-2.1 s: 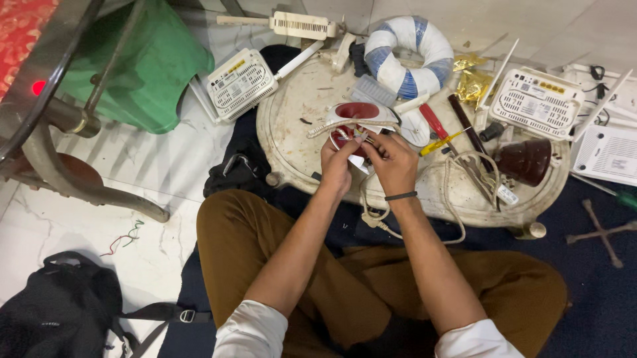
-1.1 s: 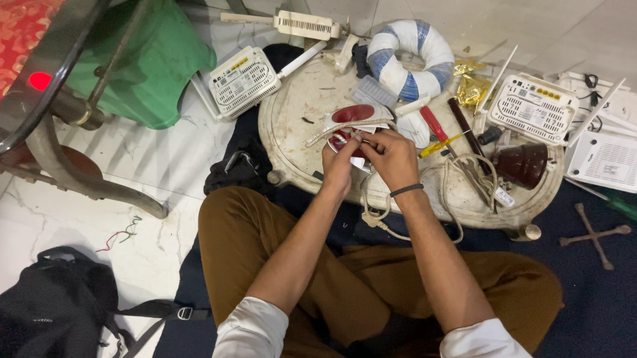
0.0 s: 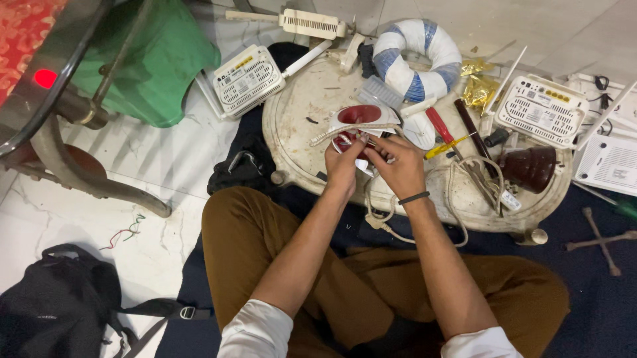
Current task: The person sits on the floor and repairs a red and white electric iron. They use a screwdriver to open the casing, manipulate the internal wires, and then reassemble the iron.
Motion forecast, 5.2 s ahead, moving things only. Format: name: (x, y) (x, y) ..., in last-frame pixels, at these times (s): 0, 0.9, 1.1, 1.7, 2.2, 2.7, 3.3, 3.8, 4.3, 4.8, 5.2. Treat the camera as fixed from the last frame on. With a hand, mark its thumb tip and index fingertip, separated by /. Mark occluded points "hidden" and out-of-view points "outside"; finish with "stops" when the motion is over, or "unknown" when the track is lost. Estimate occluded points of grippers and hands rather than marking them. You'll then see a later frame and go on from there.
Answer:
red and white electric iron: (359, 131) (363, 135) (361, 135) (358, 137) (354, 137) (355, 135) (368, 132) (376, 133) stops
left hand: (363, 139)/(361, 133) (366, 141)/(360, 133) (365, 145)/(359, 135) (359, 144)/(351, 131) (353, 143)/(347, 134) (353, 142)/(349, 132) (373, 139)/(368, 130) (382, 143)/(379, 138) (383, 144)/(380, 140) (380, 145)/(378, 139) (379, 142)/(376, 136)
right hand: (367, 152)/(370, 136) (364, 99)/(363, 94) (360, 102)/(358, 99) (355, 104)/(358, 99) (357, 107)/(358, 109) (358, 93)/(360, 90) (402, 137)/(409, 134) (389, 148)/(391, 145) (390, 146)/(390, 141) stops

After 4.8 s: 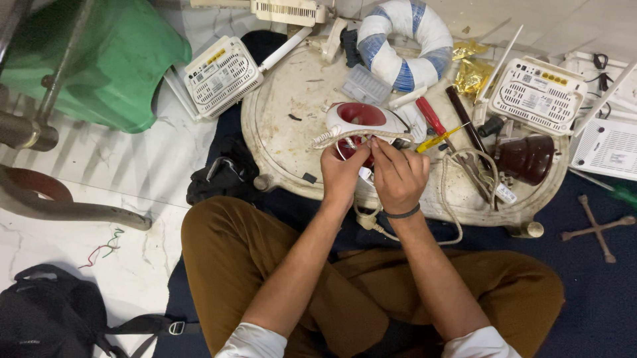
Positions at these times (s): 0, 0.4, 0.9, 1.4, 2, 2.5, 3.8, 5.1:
right hand: (378, 150)/(375, 142) (377, 150)/(375, 143) (378, 150)/(374, 141) (376, 148)/(373, 139) (377, 152)/(375, 143) (382, 144)/(385, 140) stops

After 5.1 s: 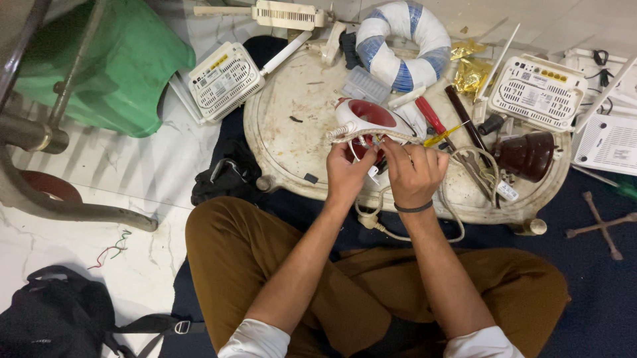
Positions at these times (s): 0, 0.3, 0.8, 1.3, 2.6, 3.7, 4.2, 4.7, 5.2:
red and white electric iron: (368, 129) (368, 130) (362, 129) (360, 127) stops
green-handled screwdriver: hidden hidden hidden hidden (418, 139) (413, 164) (404, 164) stops
left hand: (375, 147)/(368, 139) (371, 147)/(364, 138) (360, 142)/(354, 129) (358, 140)/(353, 130) (361, 142)/(350, 122) (361, 139)/(351, 120) (364, 139)/(354, 124) (363, 139)/(354, 124) (358, 137)/(351, 124)
right hand: (384, 143)/(389, 140) (381, 148)/(385, 141) (445, 131)/(443, 133) (376, 159)/(379, 151) (429, 135)/(429, 132) (417, 172)/(431, 161) (402, 172)/(416, 163) (402, 170)/(418, 163) (397, 166)/(411, 155)

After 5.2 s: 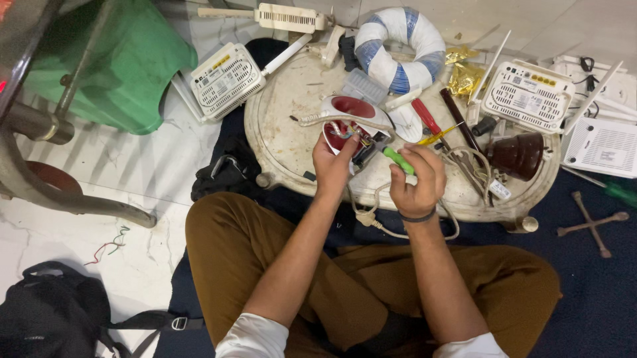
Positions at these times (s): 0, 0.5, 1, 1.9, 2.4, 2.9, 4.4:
green-handled screwdriver: (396, 158) (384, 165) (388, 163) (385, 171) (389, 169) (376, 167) (385, 172)
right hand: (393, 161)/(407, 150) (378, 163)/(386, 153) (371, 168)/(398, 160) (368, 165)/(383, 158) (378, 161)/(383, 155) (362, 164)/(383, 160) (365, 169)/(389, 167)

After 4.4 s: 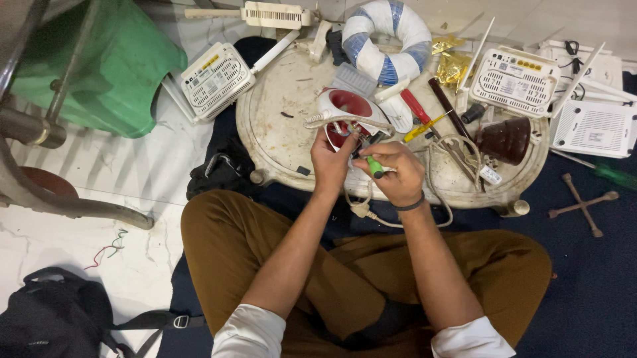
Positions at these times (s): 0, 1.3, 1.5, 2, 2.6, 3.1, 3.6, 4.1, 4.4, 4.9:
green-handled screwdriver: (373, 164) (382, 159) (377, 161) (376, 162) (386, 156) (387, 156) (381, 157) (377, 156) (377, 155) (384, 151)
left hand: (355, 134)/(346, 125) (351, 130)/(344, 121) (351, 130)/(344, 121) (358, 134)/(350, 128) (351, 131)/(343, 123) (343, 125)/(336, 118) (349, 129)/(341, 121) stops
right hand: (354, 163)/(377, 159) (369, 158)/(380, 148) (363, 159)/(379, 150) (359, 158)/(383, 152) (373, 152)/(387, 144) (369, 150)/(386, 148) (361, 153)/(378, 143) (357, 155)/(377, 144) (366, 157)/(367, 144) (375, 156)/(381, 144)

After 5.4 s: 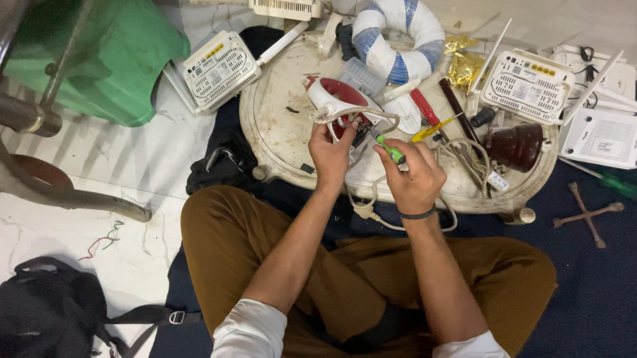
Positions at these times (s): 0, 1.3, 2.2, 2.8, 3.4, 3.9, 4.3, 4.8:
red and white electric iron: (342, 105) (343, 111) (341, 108) (339, 109) (359, 114) (370, 116) (349, 112) (320, 112)
green-handled screwdriver: (392, 151) (387, 158) (384, 163) (391, 165) (404, 176) (402, 177) (392, 173) (401, 169)
left hand: (354, 124)/(346, 117) (359, 138)/(351, 128) (355, 140)/(349, 127) (360, 142)/(353, 127) (374, 159)/(374, 138) (381, 165)/(386, 144) (365, 150)/(360, 127) (344, 134)/(335, 118)
right hand: (378, 148)/(390, 140) (385, 166)/(390, 163) (378, 161)/(374, 174) (386, 168)/(390, 167) (395, 182)/(397, 184) (396, 181)/(392, 181) (385, 182)/(382, 179) (391, 174)/(391, 172)

